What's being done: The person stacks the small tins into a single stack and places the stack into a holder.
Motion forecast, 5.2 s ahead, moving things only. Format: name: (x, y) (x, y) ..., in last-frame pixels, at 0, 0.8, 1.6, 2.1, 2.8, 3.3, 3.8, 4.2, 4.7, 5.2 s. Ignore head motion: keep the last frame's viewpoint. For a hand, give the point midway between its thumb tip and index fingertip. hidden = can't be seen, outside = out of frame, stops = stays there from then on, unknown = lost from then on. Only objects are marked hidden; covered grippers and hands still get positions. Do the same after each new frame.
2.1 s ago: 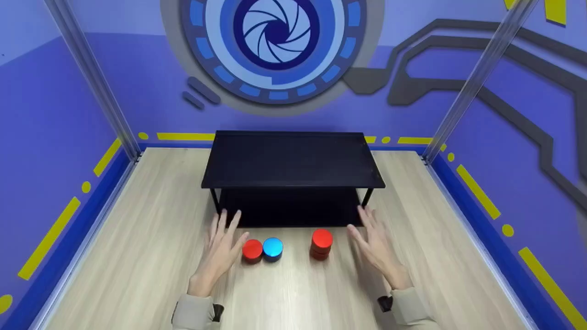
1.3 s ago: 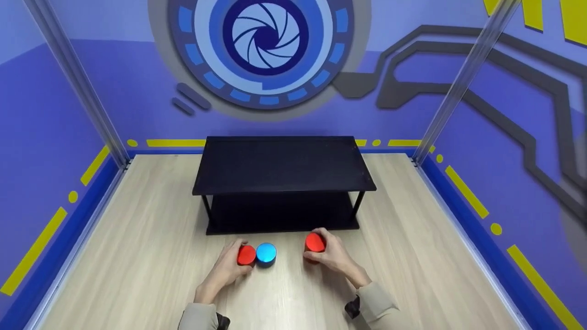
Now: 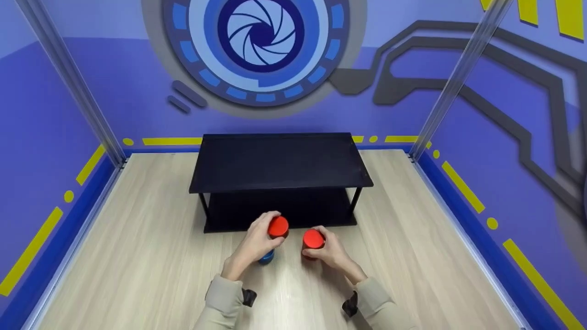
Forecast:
small red tin: (278, 228) (316, 230) stops
left hand: (286, 229) (322, 230) (322, 233) (315, 234) (275, 241) (272, 253) (270, 253) (271, 252) (271, 252) (274, 248)

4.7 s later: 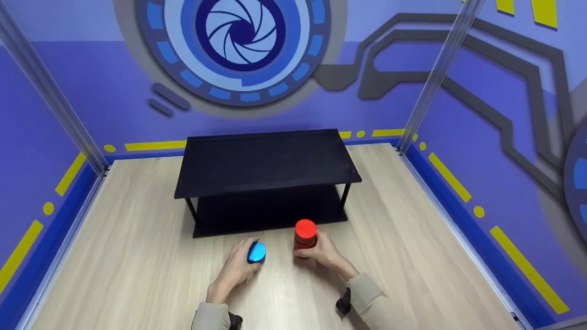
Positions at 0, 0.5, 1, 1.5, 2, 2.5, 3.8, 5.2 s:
small red tin: (305, 232) (305, 232) (305, 232) (305, 232) (305, 232) (305, 232) (304, 236) (290, 178)
small blue tin: (256, 253) (259, 248) (273, 223) (299, 216) (306, 224) (307, 223) (305, 224) (291, 161)
stacked pair of red tins: (305, 247) (305, 247) (305, 247) (305, 247) (305, 247) (305, 247) (304, 247) (289, 195)
left hand: (263, 253) (266, 249) (283, 223) (307, 216) (313, 223) (314, 223) (303, 247) (289, 196)
right hand: (300, 247) (300, 248) (300, 248) (301, 246) (301, 244) (301, 245) (306, 250) (291, 201)

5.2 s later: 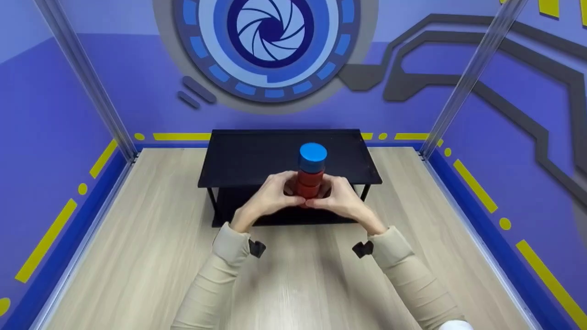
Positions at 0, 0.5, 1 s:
small red tin: (311, 174) (305, 151) (299, 141)
small blue tin: (313, 158) (307, 134) (300, 124)
stacked pair of red tins: (308, 192) (304, 169) (298, 157)
left hand: (308, 193) (303, 169) (297, 158)
right hand: (310, 198) (304, 175) (299, 162)

